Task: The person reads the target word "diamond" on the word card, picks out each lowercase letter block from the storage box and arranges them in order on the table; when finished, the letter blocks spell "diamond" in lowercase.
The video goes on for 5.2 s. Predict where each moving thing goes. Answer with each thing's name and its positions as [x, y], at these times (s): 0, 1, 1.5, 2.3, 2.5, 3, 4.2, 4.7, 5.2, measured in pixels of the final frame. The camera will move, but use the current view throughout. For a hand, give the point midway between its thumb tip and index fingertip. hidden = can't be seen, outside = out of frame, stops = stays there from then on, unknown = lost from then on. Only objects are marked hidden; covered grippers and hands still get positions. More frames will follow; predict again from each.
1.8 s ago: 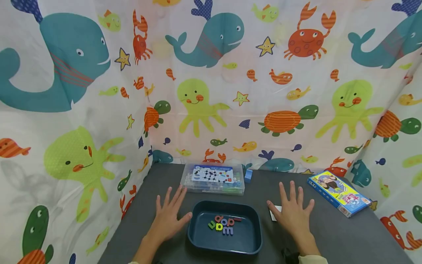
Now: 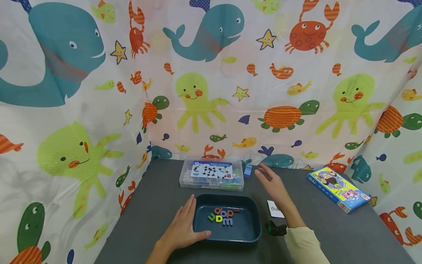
right hand: [259, 168] [220, 193] [220, 200] [215, 206] [213, 207] [213, 205] [210, 214] [211, 217] [210, 213]

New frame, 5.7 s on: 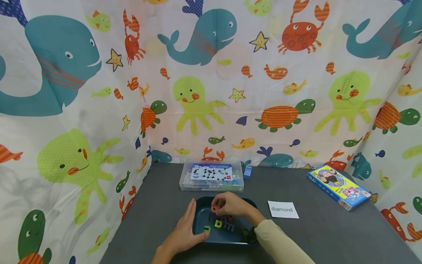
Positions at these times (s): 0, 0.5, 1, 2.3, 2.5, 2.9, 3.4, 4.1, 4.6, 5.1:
red letter d block: [214, 208] [222, 204] [232, 202] [261, 205] [267, 208] [276, 214] [285, 221] stops
right hand: [215, 209] [223, 204] [233, 201] [261, 201] [267, 203] [277, 209] [287, 218] [288, 219] [291, 213] [283, 191]

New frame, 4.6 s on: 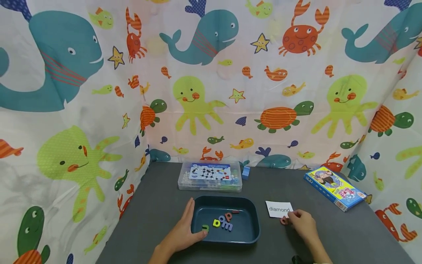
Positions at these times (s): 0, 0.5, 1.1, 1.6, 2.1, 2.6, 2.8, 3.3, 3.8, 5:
right hand: [288, 213] [281, 191] [260, 176] [243, 175] [231, 183] [226, 194] [226, 197] [227, 204] [226, 210] [229, 216]

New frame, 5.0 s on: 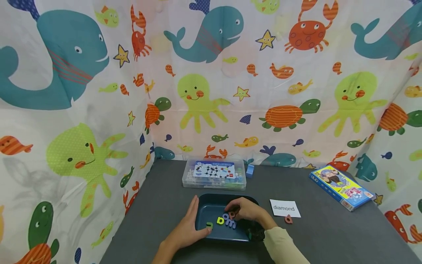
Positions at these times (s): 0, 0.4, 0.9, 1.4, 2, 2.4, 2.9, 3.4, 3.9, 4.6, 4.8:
red letter a block: [232, 214] [233, 217] [233, 218] [232, 220] [229, 215] [227, 213] [228, 211] [229, 210] [231, 207] [236, 202] [239, 202]
right hand: [232, 214] [232, 216] [235, 219] [236, 220] [230, 216] [228, 213] [226, 207] [228, 206] [231, 202] [238, 200] [240, 199]

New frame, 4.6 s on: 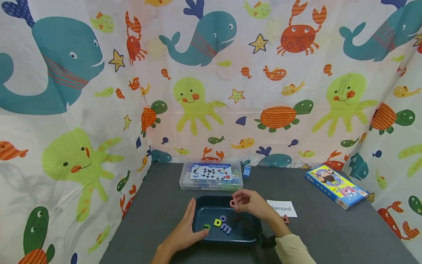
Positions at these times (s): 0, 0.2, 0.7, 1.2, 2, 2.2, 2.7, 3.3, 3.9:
red letter a block: [233, 203] [235, 202] [243, 201] [250, 202] [263, 207] [267, 209] [258, 203] [231, 210] [225, 211]
right hand: [234, 200] [236, 200] [244, 199] [251, 199] [264, 205] [267, 205] [259, 201] [232, 207] [223, 208]

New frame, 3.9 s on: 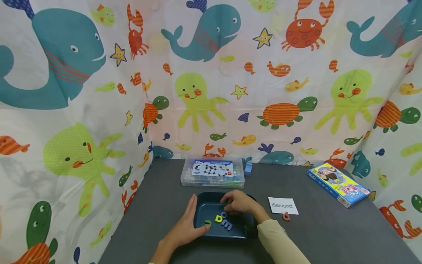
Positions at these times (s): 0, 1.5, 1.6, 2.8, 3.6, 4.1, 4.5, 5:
red letter i block: hidden [236, 216] [236, 216] [241, 203] [265, 206] [282, 209] [288, 211] [292, 214]
right hand: [224, 205] [236, 213] [237, 213] [240, 204] [264, 207] [280, 210] [286, 211] [291, 214]

